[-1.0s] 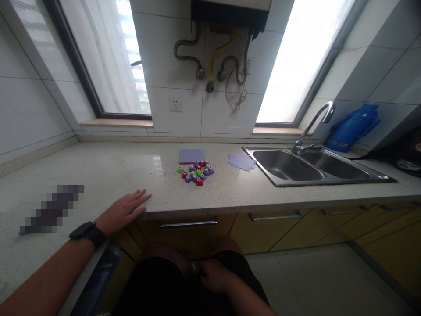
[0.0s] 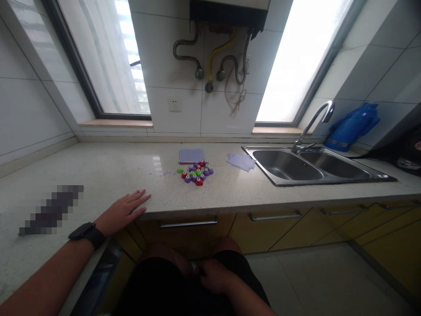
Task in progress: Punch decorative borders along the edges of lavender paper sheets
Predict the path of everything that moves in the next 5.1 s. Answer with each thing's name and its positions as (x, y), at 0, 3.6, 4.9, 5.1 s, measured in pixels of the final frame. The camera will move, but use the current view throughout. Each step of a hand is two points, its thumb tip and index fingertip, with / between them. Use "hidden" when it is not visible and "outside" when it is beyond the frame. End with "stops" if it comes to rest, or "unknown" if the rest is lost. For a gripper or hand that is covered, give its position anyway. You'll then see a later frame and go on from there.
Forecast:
left hand: (145, 210)/(151, 195) (130, 216)/(139, 199) stops

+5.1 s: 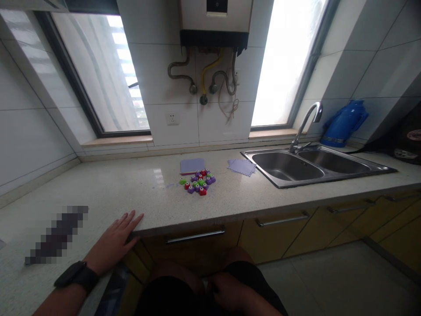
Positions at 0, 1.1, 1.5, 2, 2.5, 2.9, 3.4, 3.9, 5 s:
left hand: (137, 234)/(142, 216) (207, 192)/(199, 172) (201, 190)/(198, 170) (199, 191)/(198, 170) (199, 186)/(200, 171) (198, 190)/(199, 172) (197, 189)/(198, 175) (197, 188)/(198, 178) (197, 186)/(197, 179)
right hand: (214, 300)/(207, 296) (206, 167)/(205, 164) (202, 170)/(198, 170) (196, 178)/(193, 171) (197, 185)/(193, 173) (200, 180)/(196, 173) (205, 171)/(203, 171) (202, 176)/(202, 175) (203, 177)/(201, 175)

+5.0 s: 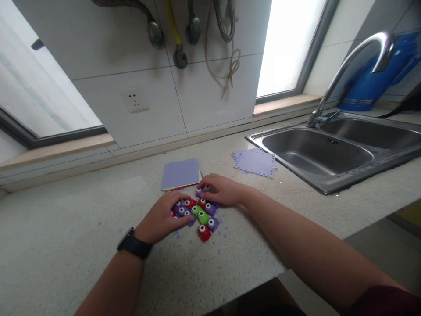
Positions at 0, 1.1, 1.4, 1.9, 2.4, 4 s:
lavender paper with punched border: (255, 162) (258, 156) (255, 157) (243, 157) (243, 144) (272, 139)
right hand: (201, 197)/(197, 190) (238, 167)/(246, 157) (240, 170)/(250, 160) (246, 164)/(248, 157) (252, 145)/(252, 147) (284, 133)/(277, 139)

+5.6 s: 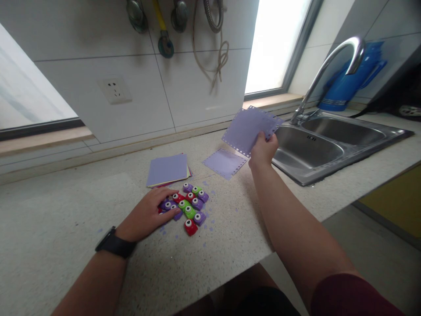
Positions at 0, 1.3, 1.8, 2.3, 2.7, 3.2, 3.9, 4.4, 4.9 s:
lavender paper with punched border: (249, 130) hidden hidden (244, 132) (242, 131) (241, 132) (220, 157) (232, 153) (233, 156)

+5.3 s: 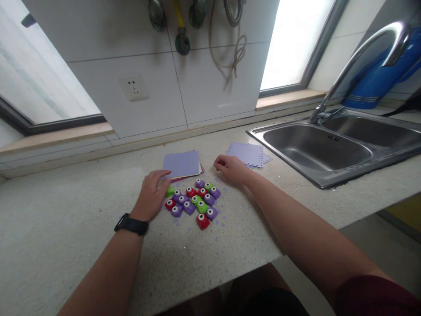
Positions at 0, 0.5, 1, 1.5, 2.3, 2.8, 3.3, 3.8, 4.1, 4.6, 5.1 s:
plain lavender paper sheet: (181, 164) (180, 165) (176, 165) (165, 162) (171, 153) (175, 154) stops
left hand: (169, 179)/(171, 174) (164, 178)/(168, 175) (161, 178)/(158, 175) (153, 176)/(152, 172) (158, 170)/(153, 168) (161, 170)/(157, 168) stops
right hand: (216, 165)/(215, 168) (204, 174)/(206, 177) (204, 173)/(205, 176) (204, 171)/(205, 174) (215, 151)/(206, 155) (212, 152)/(204, 154) (198, 187)/(196, 181) (199, 195)/(197, 194) (196, 196)/(196, 195) (200, 179)/(201, 179) (200, 192)/(207, 190)

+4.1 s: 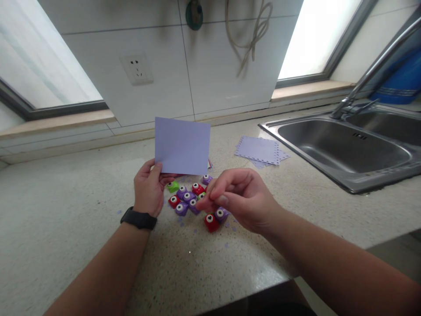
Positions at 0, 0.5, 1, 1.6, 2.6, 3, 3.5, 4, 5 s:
plain lavender paper sheet: (182, 147) (183, 146) (183, 148) (178, 146) (162, 142) (163, 142) (161, 142) (165, 139) (172, 150)
red craft punch: (211, 190) (211, 190) (211, 190) (212, 170) (204, 176) (197, 179) (184, 182) (212, 154) (222, 150)
bunch of colorful craft punches: (198, 199) (198, 199) (198, 199) (198, 199) (199, 202) (195, 206) (187, 213) stops
left hand: (163, 163)/(162, 161) (163, 163)/(161, 161) (164, 162)/(162, 160) (160, 163)/(157, 160) (148, 161)/(144, 159) (149, 161)/(145, 159) (146, 161)/(144, 159) (156, 161)/(151, 158) (177, 170)/(172, 169)
right hand: (212, 198)/(211, 197) (213, 175)/(213, 176) (209, 190)/(216, 188) (213, 164)/(217, 170) (207, 167)/(210, 174) (199, 170)/(202, 177) (186, 174)/(189, 180) (212, 145)/(215, 151) (223, 147)/(225, 149)

